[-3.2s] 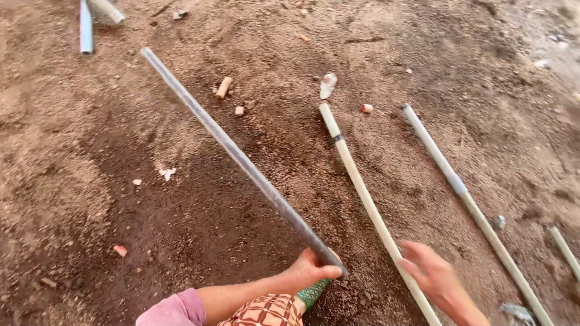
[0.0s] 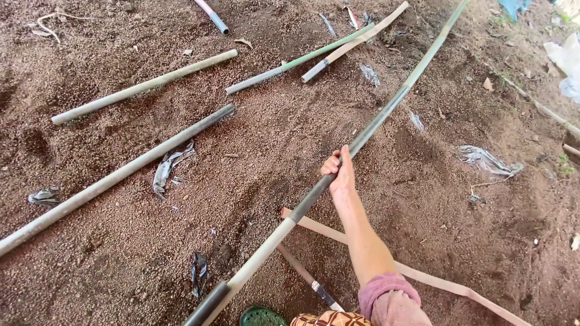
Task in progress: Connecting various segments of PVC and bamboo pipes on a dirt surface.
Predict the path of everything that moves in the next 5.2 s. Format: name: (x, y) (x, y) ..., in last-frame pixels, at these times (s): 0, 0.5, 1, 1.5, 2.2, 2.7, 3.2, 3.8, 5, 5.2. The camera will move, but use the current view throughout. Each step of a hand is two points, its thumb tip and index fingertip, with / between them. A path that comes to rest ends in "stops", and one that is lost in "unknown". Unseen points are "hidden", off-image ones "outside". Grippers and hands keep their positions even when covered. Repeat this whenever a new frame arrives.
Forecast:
dark gray straight PVC pipe: hidden hidden (165, 325) outside outside outside outside outside outside outside
long white and gray-green jointed pipe: (322, 186) (339, 156) (327, 164) (313, 178) (209, 268) stops
light gray pipe with blue coupling: (100, 187) (100, 187) (100, 187) (100, 187) (100, 187) (88, 202) (106, 196) (140, 177) (228, 170) (225, 180)
right hand: (346, 146)/(335, 153) (363, 122)/(364, 128) (342, 143)/(341, 144) (331, 153)/(332, 158) (255, 152)/(267, 147) (128, 178)/(113, 171) (122, 181)/(126, 180) (139, 178)/(149, 174) (138, 271)/(127, 263) (155, 274)/(147, 270)

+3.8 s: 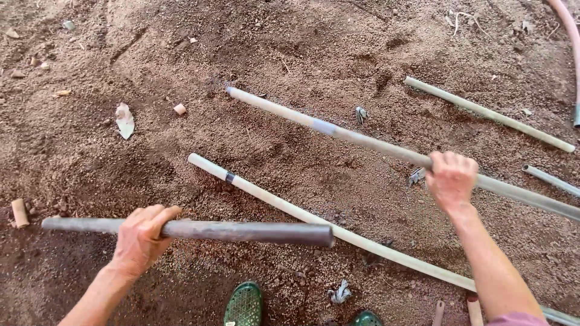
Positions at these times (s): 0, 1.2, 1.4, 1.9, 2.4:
dark gray straight PVC pipe: (168, 229) (130, 214) (128, 216) (136, 217) (138, 215)
light gray pipe with blue coupling: (399, 152) (458, 216) (464, 226) (479, 239) (481, 236)
left hand: (175, 227)/(178, 210) (147, 218)/(148, 201) (146, 221)/(148, 201) (153, 224)/(157, 200) (150, 225)/(156, 197)
right hand: (423, 160)/(432, 165) (349, 201)/(350, 191) (373, 221)/(372, 213) (384, 239)/(385, 227) (379, 238)/(382, 221)

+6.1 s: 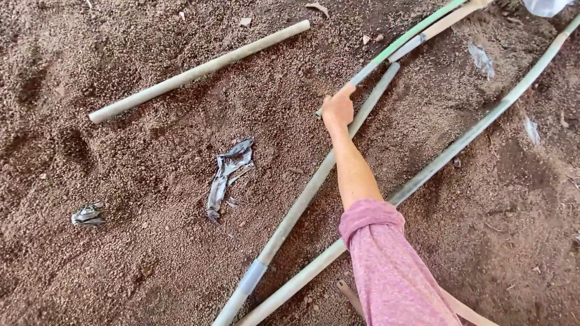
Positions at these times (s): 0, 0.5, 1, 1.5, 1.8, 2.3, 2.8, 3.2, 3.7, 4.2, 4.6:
green pipe with gray end: (403, 39) (434, 33) outside hidden hidden hidden hidden hidden hidden hidden hidden
right hand: (329, 97)/(347, 89) (364, 93)/(366, 100) (439, 206)/(433, 211) unknown

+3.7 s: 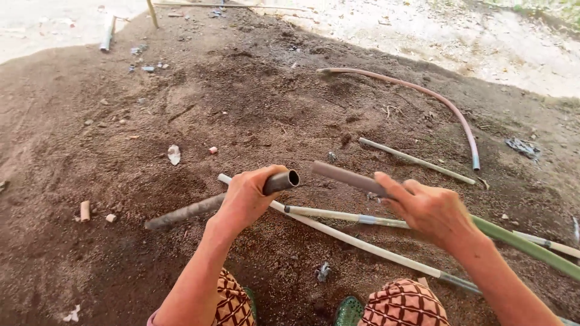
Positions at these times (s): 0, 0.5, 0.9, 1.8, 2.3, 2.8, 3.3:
dark gray straight PVC pipe: (216, 202) (169, 200) (168, 193) (188, 197) (171, 116) (166, 136) (142, 126)
green pipe with gray end: (480, 225) (458, 253) (450, 243) (470, 243) (427, 242) (433, 217) (381, 211)
left hand: (283, 189)/(292, 178) (259, 186)/(266, 177) (261, 190)/(262, 189) (262, 212)/(272, 209) (269, 168)/(255, 144) (272, 148)/(271, 152) (250, 144)/(248, 144)
right hand: (386, 203)/(379, 175) (369, 231)/(359, 197) (358, 229)/(346, 197) (308, 222)/(306, 198) (308, 192)/(316, 188) (313, 198)/(318, 169) (349, 208)/(354, 190)

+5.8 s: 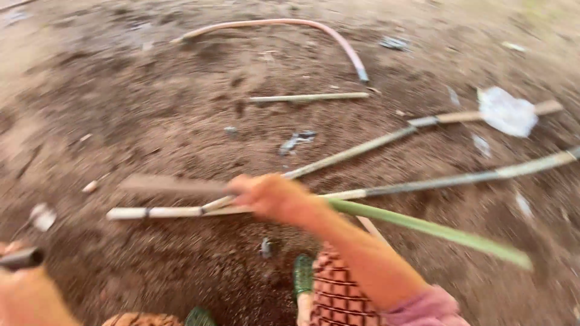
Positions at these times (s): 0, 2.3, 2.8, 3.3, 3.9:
dark gray straight PVC pipe: (20, 260) (22, 320) hidden hidden (318, 97)
green pipe with gray end: (349, 207) (324, 239) (384, 201) (364, 176) (353, 172)
right hand: (244, 212)/(225, 202) (254, 260)/(249, 253) (349, 210)/(341, 204) (338, 189)/(331, 187) (303, 132)/(305, 132)

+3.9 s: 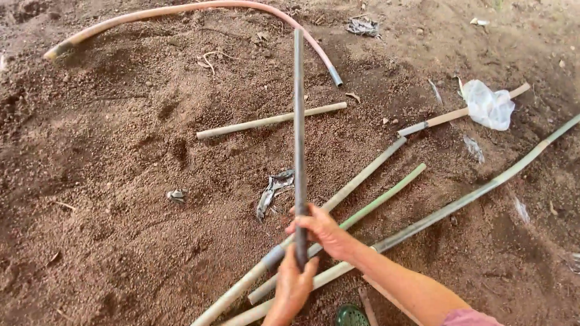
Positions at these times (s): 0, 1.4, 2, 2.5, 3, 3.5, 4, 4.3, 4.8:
dark gray straight PVC pipe: (300, 149) (373, 114) (341, 116) (297, 157) (318, 175) (267, 282) outside outside outside
curved pink hose with gray ends: (213, 5) (200, 7) (241, 15) (210, 33) (75, 94) outside outside outside outside
left hand: (316, 262)/(308, 249) (228, 244)/(228, 242) (236, 181)/(232, 178) (217, 155)/(192, 143) (131, 190)/(128, 215) outside outside outside outside
right hand: (293, 222)/(292, 209) (383, 131)/(387, 128) (358, 136)/(359, 133) (339, 174)/(337, 168) (381, 228)/(376, 217) (334, 315)/(329, 292) outside/(311, 318) (303, 311)/(300, 297) (377, 295)/(377, 285)

